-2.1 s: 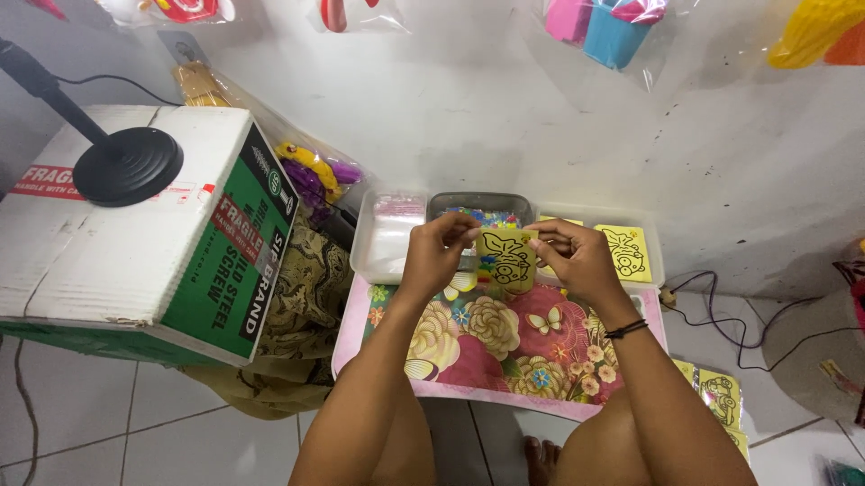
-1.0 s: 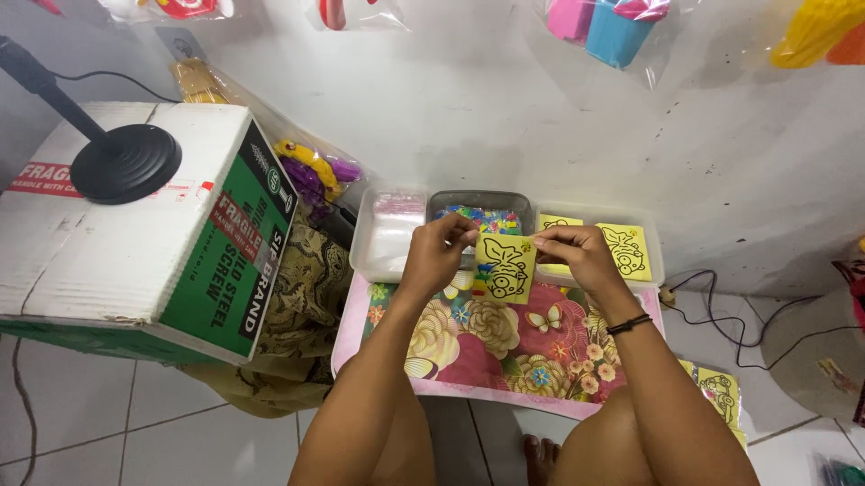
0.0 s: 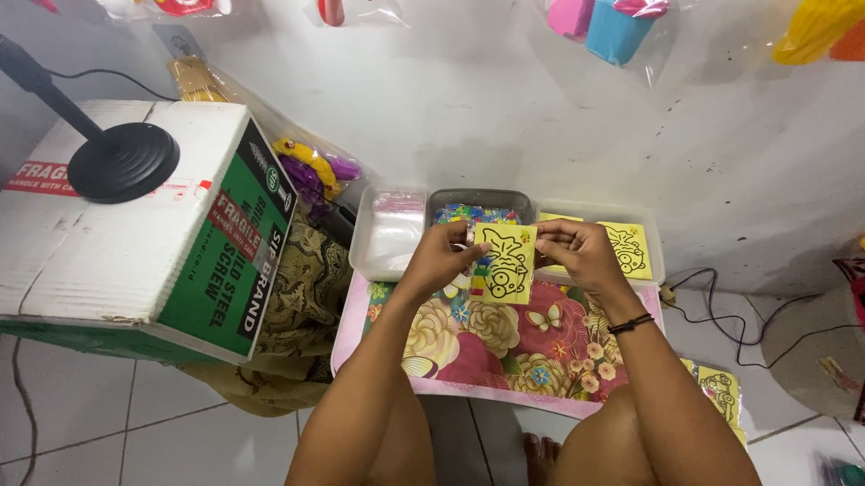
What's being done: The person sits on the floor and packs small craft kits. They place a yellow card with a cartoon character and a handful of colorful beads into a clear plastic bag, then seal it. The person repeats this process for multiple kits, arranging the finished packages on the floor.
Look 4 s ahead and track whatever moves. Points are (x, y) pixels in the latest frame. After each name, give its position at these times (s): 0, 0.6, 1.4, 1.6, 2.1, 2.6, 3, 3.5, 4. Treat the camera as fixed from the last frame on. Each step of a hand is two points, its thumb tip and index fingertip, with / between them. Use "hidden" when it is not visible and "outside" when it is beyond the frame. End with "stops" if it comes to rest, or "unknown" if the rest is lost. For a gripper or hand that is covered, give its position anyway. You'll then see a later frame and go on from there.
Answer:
right hand: (538, 244)/(531, 229) (541, 243)/(536, 231) (535, 244)/(535, 235) (537, 242)/(537, 232) (540, 242)/(535, 238) (538, 247)/(533, 242) (536, 248)/(537, 245) (526, 251)/(532, 200) (527, 254)/(533, 197)

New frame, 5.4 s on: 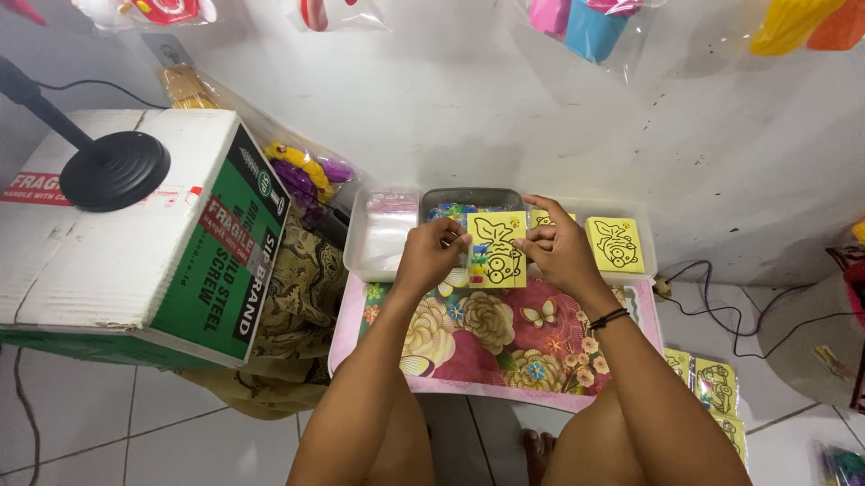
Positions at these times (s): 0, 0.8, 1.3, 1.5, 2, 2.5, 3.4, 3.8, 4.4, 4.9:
bagged yellow fish card with beads: (496, 248) (677, 279) (785, 445) (777, 466) outside outside outside outside hidden hidden
left hand: (465, 241)/(464, 241) (476, 265)/(477, 256) (487, 271)/(488, 263) (485, 270)/(489, 260) (481, 269)/(478, 263) (469, 273)/(467, 267) (467, 277)/(469, 268) (468, 278)/(467, 270) (419, 245)/(422, 231) (409, 234)/(401, 243)
right hand: (522, 243)/(526, 196) (702, 271)/(704, 262) (811, 461)/(819, 443) (798, 482)/(817, 476) outside outside outside/(718, 479) (733, 465)/(748, 448) (540, 257)/(544, 238) (468, 261)/(461, 240)

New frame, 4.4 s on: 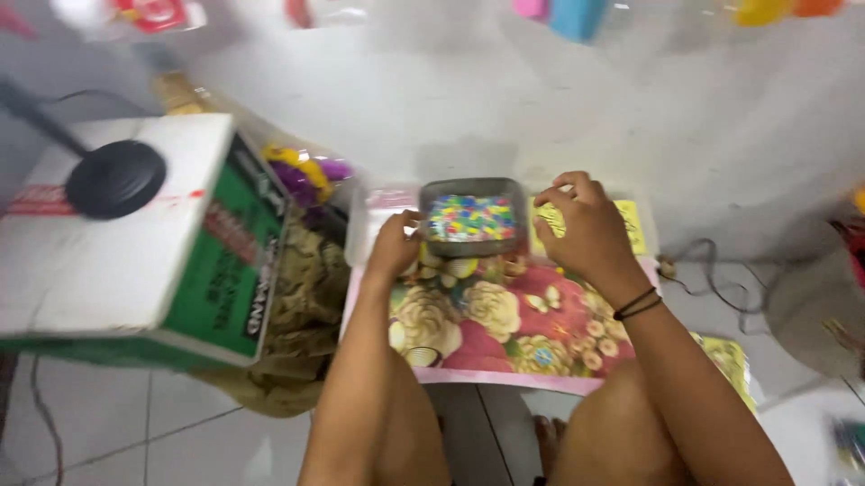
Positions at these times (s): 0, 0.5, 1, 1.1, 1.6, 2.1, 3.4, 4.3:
clear plastic bag: hidden hidden (377, 223) (375, 219) (412, 198) (461, 225) (469, 232) (469, 231)
left hand: (420, 235)/(421, 221) (409, 226)/(402, 236) (399, 240)/(389, 241) (391, 235)/(384, 235) (417, 223)/(421, 203) (457, 224)/(439, 191) (450, 239)/(443, 252) (436, 239)/(433, 239)
right hand: (538, 226)/(539, 208) (470, 242)/(461, 223) (456, 244)/(445, 225) (456, 240)/(444, 223) (443, 215)/(455, 182) (483, 203)/(480, 200) (488, 201)/(482, 209) (492, 191)/(490, 209)

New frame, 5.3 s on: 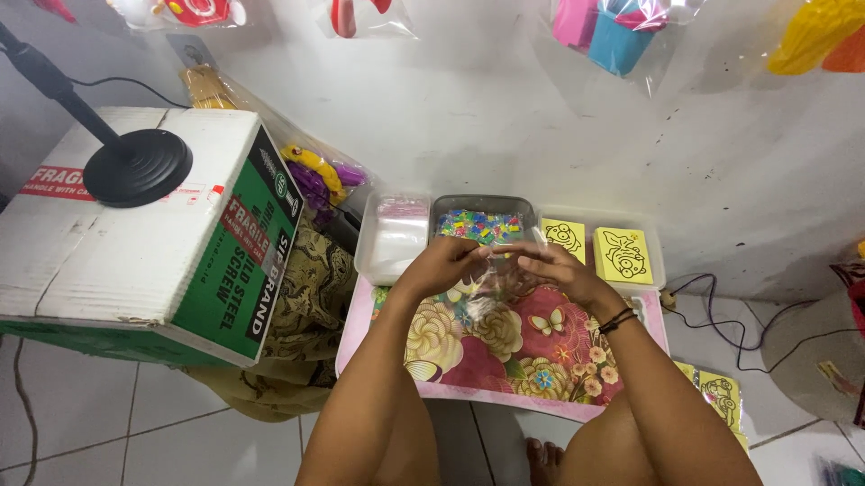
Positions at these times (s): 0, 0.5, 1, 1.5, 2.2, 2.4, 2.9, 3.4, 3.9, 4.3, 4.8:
clear plastic bag: (503, 277) (504, 271) (505, 268) (508, 273) (509, 271) (521, 270) (552, 273) (553, 277) (542, 270) stops
left hand: (487, 250)/(481, 271) (479, 249)/(476, 273) (482, 255)/(483, 281) (483, 252)/(487, 278) (489, 245)/(491, 269) (502, 254)/(501, 264) (546, 284)/(538, 273) (535, 287)/(531, 267) (527, 281)/(521, 268) stops
right hand: (520, 261)/(501, 251) (520, 269)/(511, 290) (535, 269)/(519, 264) (518, 279)/(498, 267) (529, 257)/(523, 265) (539, 256)/(518, 252) (589, 258)/(570, 266) (616, 207)/(571, 247) (614, 258)/(625, 253) (607, 252)/(617, 259) (608, 249)/(613, 252)

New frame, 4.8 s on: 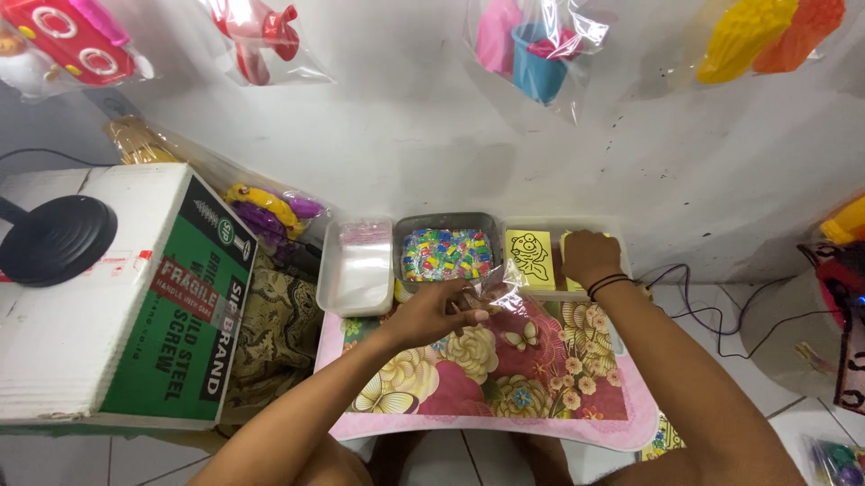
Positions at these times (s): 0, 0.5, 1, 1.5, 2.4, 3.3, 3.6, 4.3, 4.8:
clear plastic bag: (496, 296) (487, 306) (479, 294) (477, 294) (481, 307) (493, 317) (492, 320) (496, 322) (500, 330)
yellow cartoon fish card: (584, 261) (559, 245) (545, 258) (555, 271) (543, 300) (523, 312) (506, 318) (505, 318) (499, 330)
left hand: (483, 315)/(477, 301) (477, 323)/(473, 304) (463, 317)/(459, 297) (462, 313)/(457, 298) (465, 321)/(460, 298) (468, 314)/(471, 307) (468, 315)/(477, 301) (464, 319)/(479, 299) (467, 328)/(481, 305)
right hand: (573, 259)/(579, 260) (582, 236)/(563, 239) (572, 271)/(556, 225) (577, 269)/(572, 240) (567, 290)/(548, 268) (545, 296)/(528, 263) (526, 303)/(515, 266) (531, 292)/(537, 302) (544, 313)/(525, 293)

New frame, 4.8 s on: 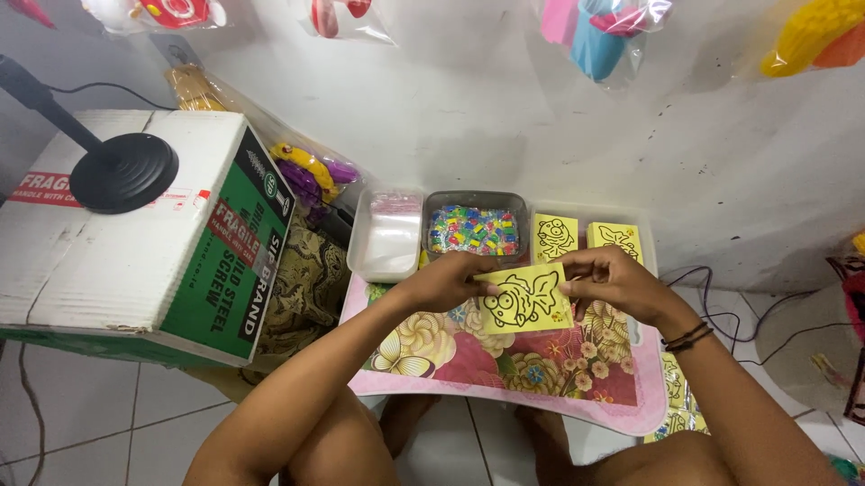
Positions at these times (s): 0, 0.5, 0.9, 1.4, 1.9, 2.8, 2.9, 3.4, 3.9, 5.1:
clear plastic bag: (524, 298) (519, 280) (519, 273) (520, 273) (524, 293) (534, 287) (533, 287) (528, 289) stops
yellow cartoon fish card: (523, 298) (519, 280) (515, 273) (516, 274) (520, 295) (527, 289) (526, 288) (520, 290) (513, 290) (511, 291)
left hand: (494, 292)/(508, 272) (494, 279)/(494, 273) (491, 274)/(486, 270) (489, 272)/(489, 267) (491, 286)/(500, 274) (500, 296)/(507, 274) (499, 297)/(506, 274) (493, 293)/(501, 273) (494, 294)/(497, 273) (502, 285)/(506, 276)
right hand: (570, 285)/(552, 266) (558, 281)/(565, 283) (564, 268)/(562, 252) (560, 273)/(553, 268) (552, 277)/(547, 271) (548, 284)/(554, 281) (550, 278)/(559, 277) (557, 285)/(550, 282) (549, 282)/(551, 280) (538, 286)/(546, 283)

